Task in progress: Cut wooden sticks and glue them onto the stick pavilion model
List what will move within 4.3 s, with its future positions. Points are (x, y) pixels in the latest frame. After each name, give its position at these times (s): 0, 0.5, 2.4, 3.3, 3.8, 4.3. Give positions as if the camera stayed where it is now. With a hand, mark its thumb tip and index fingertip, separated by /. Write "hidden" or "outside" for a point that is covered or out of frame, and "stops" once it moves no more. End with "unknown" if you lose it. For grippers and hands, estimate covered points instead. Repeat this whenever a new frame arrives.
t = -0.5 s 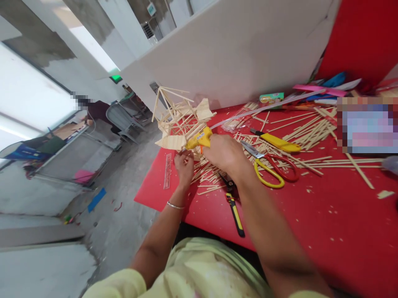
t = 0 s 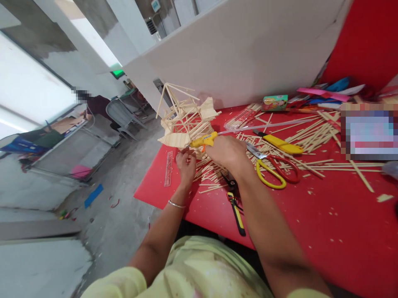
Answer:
yellow hot glue gun: (206, 141) (215, 130) (219, 129) (215, 126) (214, 121) (210, 123)
left hand: (193, 154)/(195, 151) (195, 152)/(196, 150) (199, 153)/(199, 148) (199, 153)/(198, 148) (200, 150)/(198, 145) (198, 147)/(199, 150)
right hand: (210, 147)/(216, 147) (217, 137)/(224, 139) (220, 137)/(225, 137) (219, 135)/(225, 135) (217, 131)/(224, 131) (212, 133)/(223, 131)

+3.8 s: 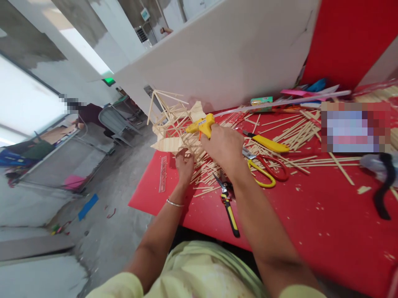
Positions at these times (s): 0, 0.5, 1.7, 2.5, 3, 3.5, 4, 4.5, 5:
yellow hot glue gun: (202, 126) (198, 128) (201, 124) (228, 164) (243, 186) (250, 173) (223, 165) (265, 181) (261, 190)
left hand: (192, 153)/(190, 149) (190, 151)/(191, 153) (180, 153)/(180, 154) (173, 157)/(171, 153) (170, 160)/(172, 156) (197, 169)/(197, 178) (196, 170)/(196, 176) (200, 175)/(199, 181) (222, 198)/(229, 194)
right hand: (204, 135)/(212, 135) (201, 137)/(212, 135) (203, 140)/(218, 144) unknown

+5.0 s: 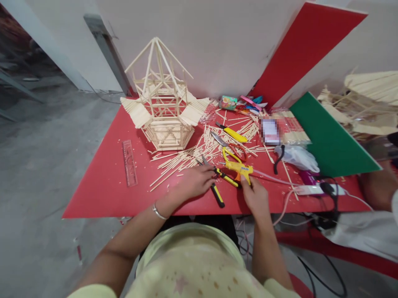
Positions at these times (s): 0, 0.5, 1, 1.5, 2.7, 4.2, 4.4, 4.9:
yellow hot glue gun: (241, 170) (259, 165) (230, 172) (264, 180) (269, 182) (256, 172) stops
black and yellow snips: (215, 176) (215, 172) (203, 171) (183, 171) stops
scissors with yellow and red handles: (227, 150) (227, 150) (227, 150) (227, 150) (210, 134) (207, 134) stops
left hand: (215, 180)/(218, 176) (250, 201)/(250, 188) unknown
right hand: (244, 177)/(242, 182) (258, 178)/(257, 186) (237, 184)/(234, 181) (267, 193)/(263, 194) (276, 193)/(275, 184) (195, 154)/(198, 135) (203, 149)/(202, 143) (210, 136)/(213, 135)

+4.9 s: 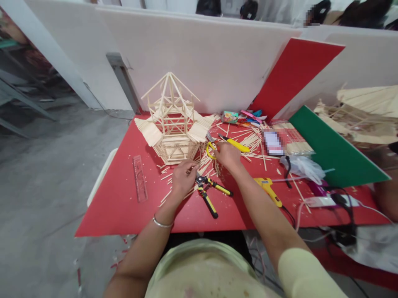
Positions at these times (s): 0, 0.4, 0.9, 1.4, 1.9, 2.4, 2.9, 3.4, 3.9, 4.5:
thin wooden stick: hidden hidden hidden hidden hidden (191, 163) (184, 162) (184, 159) (182, 158) (177, 158)
left hand: (197, 167)/(200, 168) (195, 166)/(199, 168) (189, 162)/(191, 157) (182, 162)/(182, 154) (176, 161)/(178, 157) (188, 160)/(191, 162) (185, 153)/(183, 154) (182, 149)/(182, 151) (179, 157)/(177, 159) (179, 154)/(179, 157)
right hand: (215, 150)/(217, 148) (213, 152)/(216, 145) (213, 152)/(215, 145) (212, 152)/(215, 146) (195, 156)/(197, 159) (191, 164)/(190, 169) (184, 165)/(182, 167) (185, 168)/(182, 171) (192, 159)/(190, 163) (175, 144)/(172, 145)

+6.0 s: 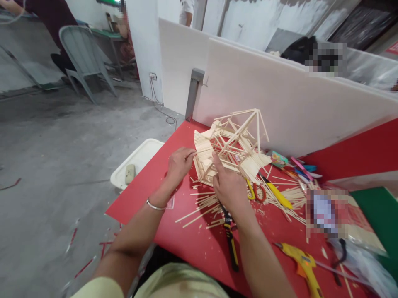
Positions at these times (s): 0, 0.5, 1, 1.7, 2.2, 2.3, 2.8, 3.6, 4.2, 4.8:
thin wooden stick: (203, 151) (204, 151) (202, 150) (202, 151) (201, 151) (201, 151) (202, 151) (201, 152) (250, 198) (248, 202)
right hand: (218, 175)/(217, 152) (219, 169)/(212, 151) (225, 166)/(218, 137) (220, 164)/(214, 136) (221, 163)/(213, 135) (221, 163)/(213, 135) (220, 163)/(211, 137) (218, 162)/(208, 138) (267, 215)/(260, 205) (238, 255)/(248, 228)

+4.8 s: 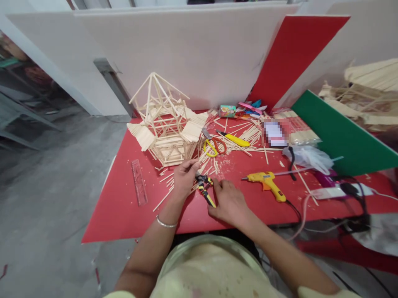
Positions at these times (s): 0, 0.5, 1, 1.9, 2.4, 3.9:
black and yellow snips: (205, 184) (225, 184) (218, 175) (223, 179) (228, 179) (226, 186)
thin wooden stick: (197, 161) (196, 163) (198, 165) (201, 168) (201, 168) (205, 172)
right hand: (211, 205)/(214, 181) (230, 205)/(217, 202) (222, 193)/(225, 170) (229, 195)/(228, 173) (231, 199)/(229, 176) (228, 203)/(233, 181)

